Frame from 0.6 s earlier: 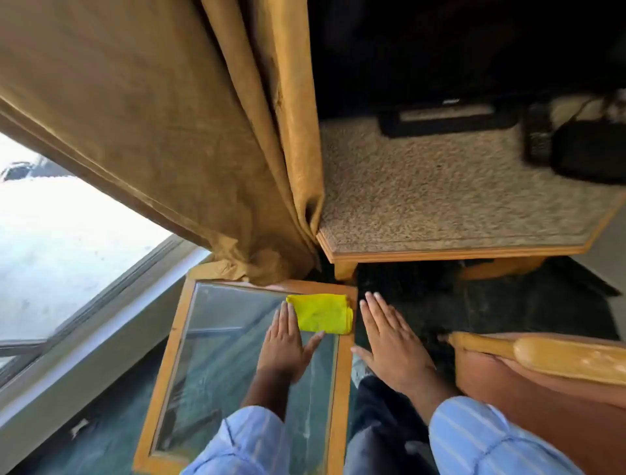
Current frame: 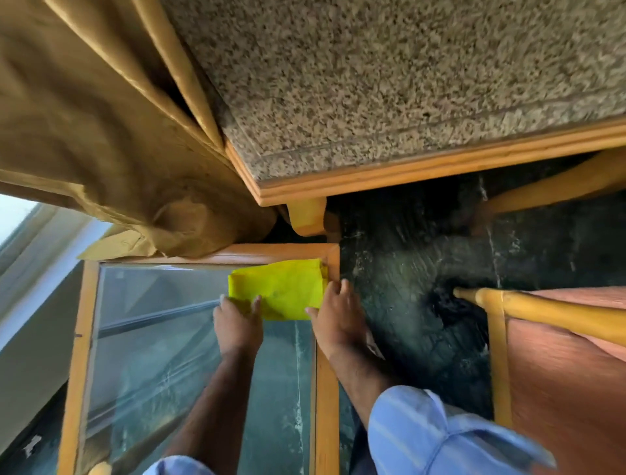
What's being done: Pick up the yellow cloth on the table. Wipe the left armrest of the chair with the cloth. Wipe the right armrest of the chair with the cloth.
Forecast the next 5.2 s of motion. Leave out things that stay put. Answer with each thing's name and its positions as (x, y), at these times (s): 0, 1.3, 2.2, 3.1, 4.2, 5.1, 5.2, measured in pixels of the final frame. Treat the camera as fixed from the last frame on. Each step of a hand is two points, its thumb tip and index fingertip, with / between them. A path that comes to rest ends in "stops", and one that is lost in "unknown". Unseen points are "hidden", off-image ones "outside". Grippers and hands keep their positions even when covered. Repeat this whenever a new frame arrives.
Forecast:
yellow cloth: (278, 290) outside outside outside outside hidden hidden
left hand: (256, 300)/(238, 309) outside outside outside outside unknown
right hand: (305, 305)/(328, 291) outside outside outside outside unknown

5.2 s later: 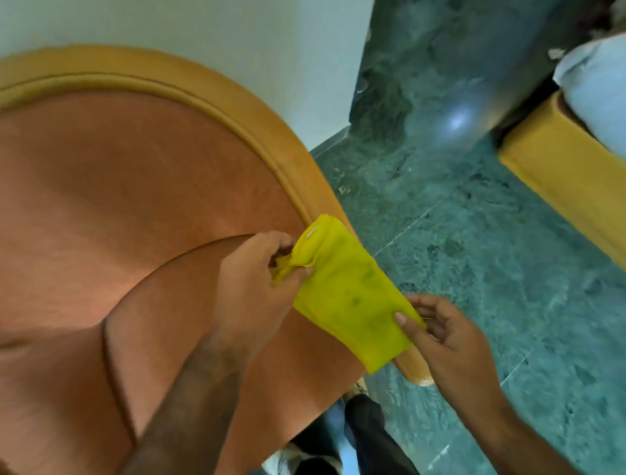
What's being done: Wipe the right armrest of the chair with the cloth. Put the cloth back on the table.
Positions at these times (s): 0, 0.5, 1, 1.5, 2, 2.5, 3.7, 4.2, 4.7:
yellow cloth: (350, 294) (351, 266) (338, 232) (388, 318) (337, 224) (371, 289) outside outside outside
left hand: (308, 272)/(297, 252) (333, 228)/(315, 190) (316, 217)/(310, 161) (317, 221)/(313, 161) (321, 226)/(315, 162) (338, 231)/(312, 166) outside outside outside
right hand: (394, 317)/(397, 303) (368, 284)/(386, 250) (316, 249)/(338, 212) (379, 349)/(390, 308) (321, 248)/(338, 213) (353, 319)/(370, 275) outside outside outside

